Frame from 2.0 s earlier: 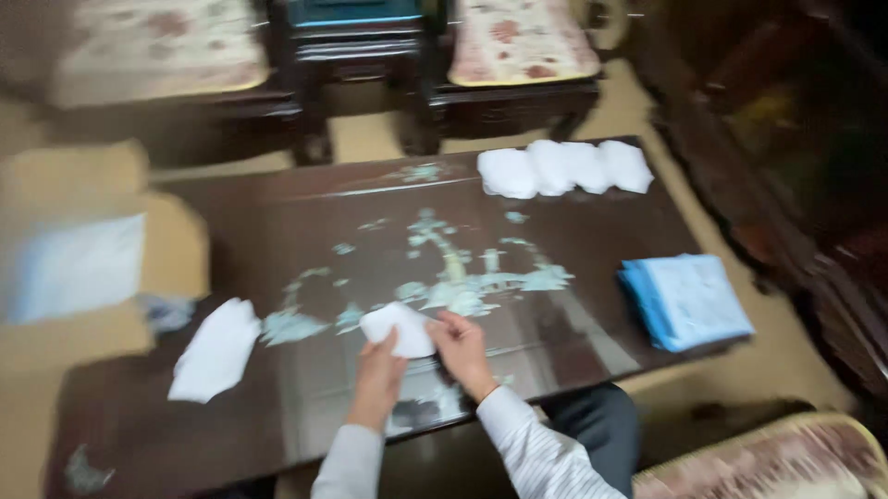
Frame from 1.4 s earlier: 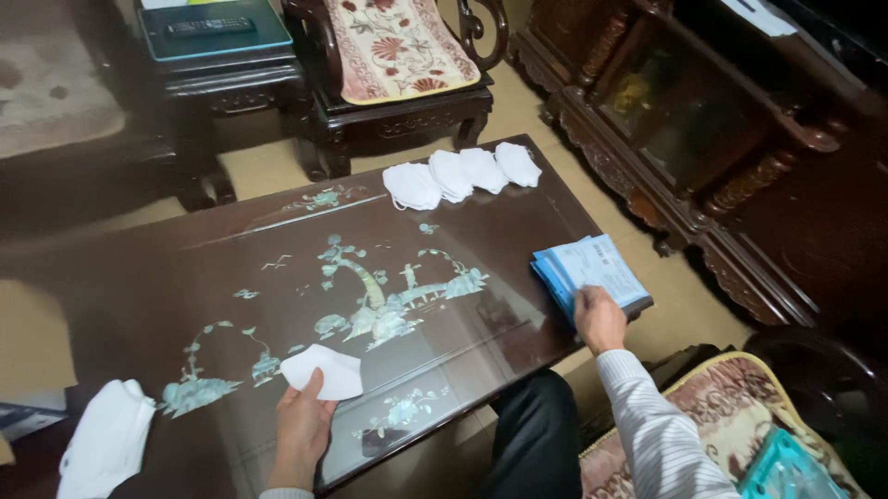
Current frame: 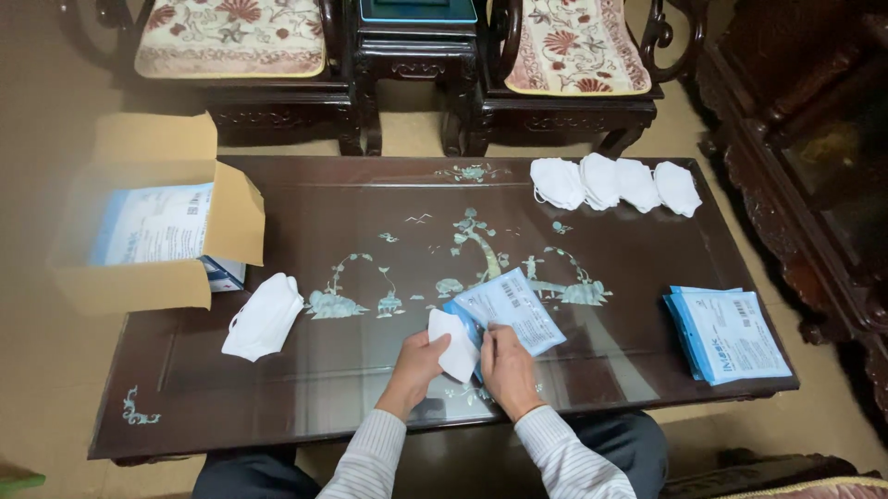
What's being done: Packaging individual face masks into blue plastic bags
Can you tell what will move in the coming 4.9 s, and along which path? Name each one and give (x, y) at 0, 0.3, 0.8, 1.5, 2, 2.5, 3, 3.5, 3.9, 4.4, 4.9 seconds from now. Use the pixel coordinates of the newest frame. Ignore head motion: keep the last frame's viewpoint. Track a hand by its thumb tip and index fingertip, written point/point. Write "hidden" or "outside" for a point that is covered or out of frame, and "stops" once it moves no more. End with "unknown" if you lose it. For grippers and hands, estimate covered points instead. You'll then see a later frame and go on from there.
white face mask: (454, 344) (428, 339) (447, 323) hidden hidden hidden hidden hidden hidden hidden hidden
blue plastic mask bag: (508, 316) (477, 335) (469, 329) (470, 323) (470, 330) (571, 311) (585, 312) stops
white face mask: (264, 317) (264, 317) (264, 317) (264, 317) (264, 317) (264, 317) (264, 317) (267, 306) (266, 306) (423, 311) (432, 302)
left hand: (455, 334)/(452, 335) (427, 324)/(424, 332) (466, 324)/(460, 325) (450, 327)/(436, 347) (432, 325)/(420, 323) (415, 336)/(414, 332) (309, 317)/(310, 312) (266, 333)/(230, 313) (264, 331)/(241, 324) (402, 321)/(397, 316) (424, 313)/(424, 318)
right hand: (486, 337)/(488, 340) (449, 352)/(453, 343) (469, 330)/(482, 301) (463, 336)/(470, 304) (450, 341)/(464, 308) (557, 315)/(566, 294) (567, 315)/(577, 293) (569, 316)/(578, 298) (568, 318)/(583, 294) (466, 306)/(455, 309) (440, 319)/(440, 327)

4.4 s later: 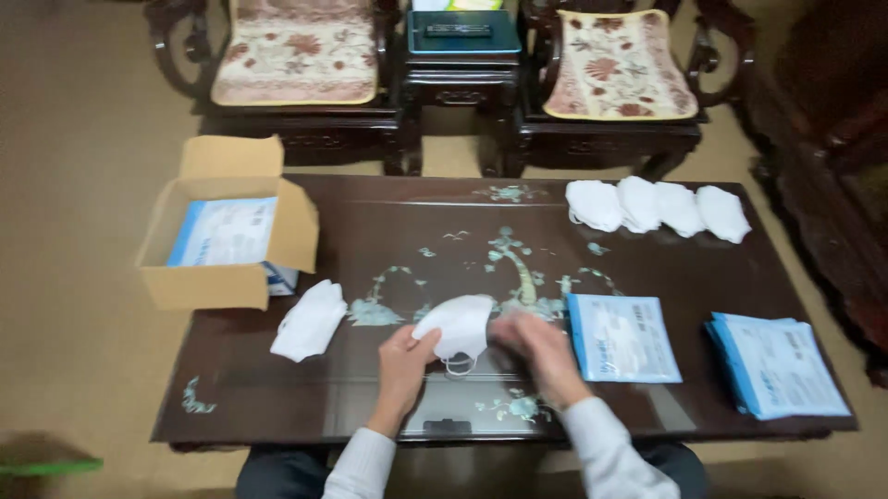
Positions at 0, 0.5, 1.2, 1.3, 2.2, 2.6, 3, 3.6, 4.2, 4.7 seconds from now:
blue plastic mask bag: (623, 338) (623, 338) (623, 338) (623, 338) (621, 335) (537, 329) (509, 341) stops
white face mask: (457, 324) (465, 317) (474, 351) (475, 350) (466, 345) (495, 356) (471, 351) (486, 334) hidden hidden
left hand: (437, 333)/(432, 328) (457, 327)/(457, 333) (460, 348)/(464, 341) (460, 348)/(463, 342) (463, 333)/(460, 331) (497, 343)/(497, 343) (470, 338)/(462, 350) (498, 344)/(489, 346) (488, 345)/(483, 355) (462, 335)/(455, 328)
right hand: (499, 321)/(488, 324) (473, 334)/(472, 342) (493, 339)/(481, 335) (490, 332)/(481, 331) (581, 344)/(595, 338) (510, 359)/(513, 351) (490, 358)/(495, 351) (504, 344)/(517, 315) (500, 346)/(508, 316) (492, 350)/(504, 321)

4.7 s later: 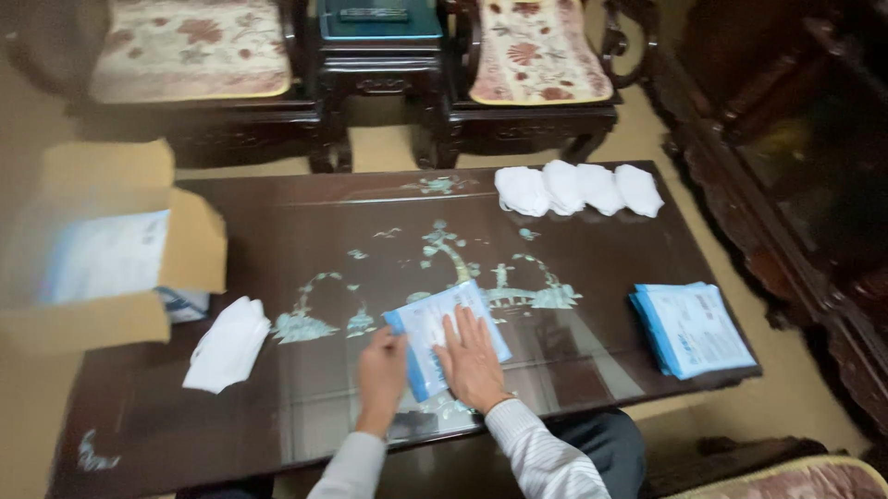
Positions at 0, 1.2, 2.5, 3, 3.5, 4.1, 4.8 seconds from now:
blue plastic mask bag: (447, 337) (551, 314) stops
white face mask: (228, 344) (233, 336) (405, 323) (397, 318) (401, 334) (397, 342) (402, 347)
left hand: (404, 337)/(397, 330) (237, 358)/(202, 355) (386, 337)/(390, 336) (393, 336)/(398, 337) (394, 350)/(399, 340) (398, 333)/(397, 331) (394, 336)/(398, 333)
right hand: (435, 350)/(445, 317) (542, 321)/(552, 296) (531, 315)/(543, 293) (403, 336)/(403, 343) (416, 344)/(412, 342) (425, 333)/(432, 324) (524, 323)/(530, 322)

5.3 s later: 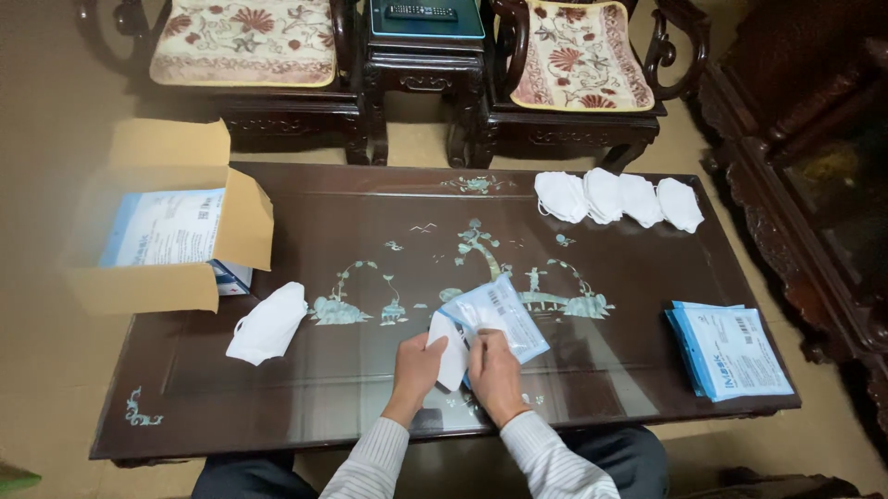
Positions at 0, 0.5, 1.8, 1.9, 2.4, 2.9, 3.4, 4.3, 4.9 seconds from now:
blue plastic mask bag: (495, 323) (473, 336) (470, 336) (471, 336) (501, 326) (576, 321) stops
white face mask: (266, 323) (266, 323) (266, 323) (266, 323) (266, 323) (266, 323) (275, 317) (342, 305) (432, 315)
left hand: (442, 340)/(435, 357) (453, 304)/(439, 321) (451, 341)/(448, 345) (455, 339)/(448, 345) (405, 334)/(403, 327) (404, 334)/(407, 334) (270, 338)/(240, 321) (324, 320)/(316, 310) (412, 326)/(413, 326)
right hand: (477, 342)/(478, 336) (471, 335)/(480, 306) (462, 342)/(468, 310) (462, 342)/(467, 311) (481, 333)/(498, 300) (560, 327)/(575, 302) (561, 325)/(575, 302) (559, 328)/(574, 303) (463, 317)/(465, 301)

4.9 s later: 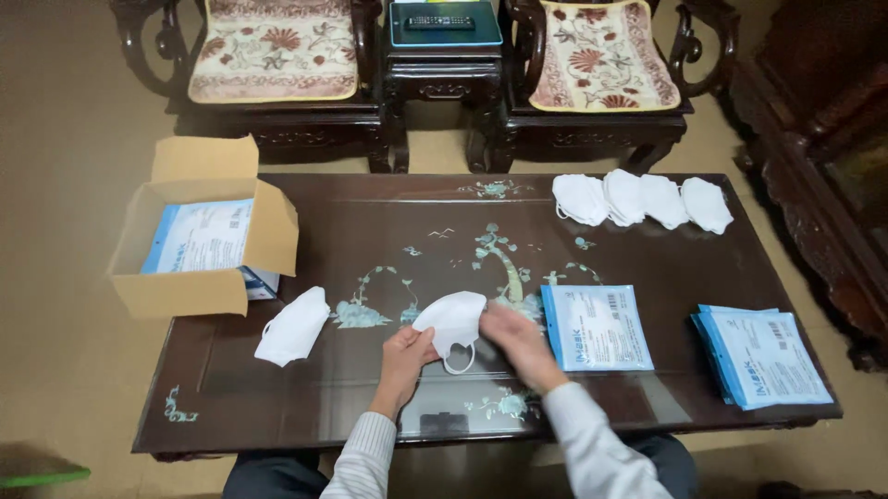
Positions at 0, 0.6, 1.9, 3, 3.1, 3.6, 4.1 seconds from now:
blue plastic mask bag: (597, 327) (597, 327) (596, 328) (484, 337) stops
white face mask: (451, 319) (447, 313) (447, 342) (454, 346) (461, 339) hidden hidden
left hand: (431, 329)/(433, 329) (443, 335)/(444, 338) (445, 330)/(442, 327) (448, 327)/(462, 325) (463, 329)/(474, 329) (475, 337)/(472, 341) (470, 336)/(470, 330)
right hand: (481, 321)/(483, 305) (458, 336)/(456, 336) (555, 334)/(570, 325) (490, 342)/(498, 308) (490, 340)/(499, 308) (487, 343)/(491, 309) (484, 344)/(488, 309)

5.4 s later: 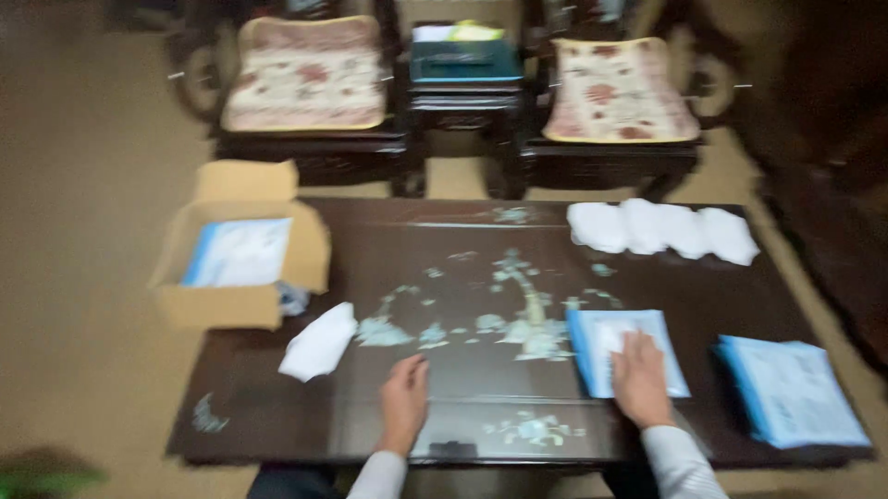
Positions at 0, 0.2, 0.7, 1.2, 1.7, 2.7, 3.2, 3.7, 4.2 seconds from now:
white face mask: (319, 341) (319, 341) (324, 336) (398, 337) (472, 339) (469, 343) (468, 365) stops
left hand: (423, 368)/(424, 360) (399, 362)/(398, 351) (316, 358)/(294, 337) (384, 354)/(381, 348) (455, 354)/(456, 350) (466, 368)/(466, 363) (451, 344)/(463, 349) (461, 357)/(458, 353) (461, 355)/(462, 353)
right hand: (612, 357)/(626, 332) (612, 356)/(624, 335) (612, 355)/(626, 333) (611, 357)/(625, 334) (606, 357)/(636, 334) (475, 363)/(473, 365) (481, 354)/(487, 348) (585, 343)/(596, 330) (588, 357)/(595, 355)

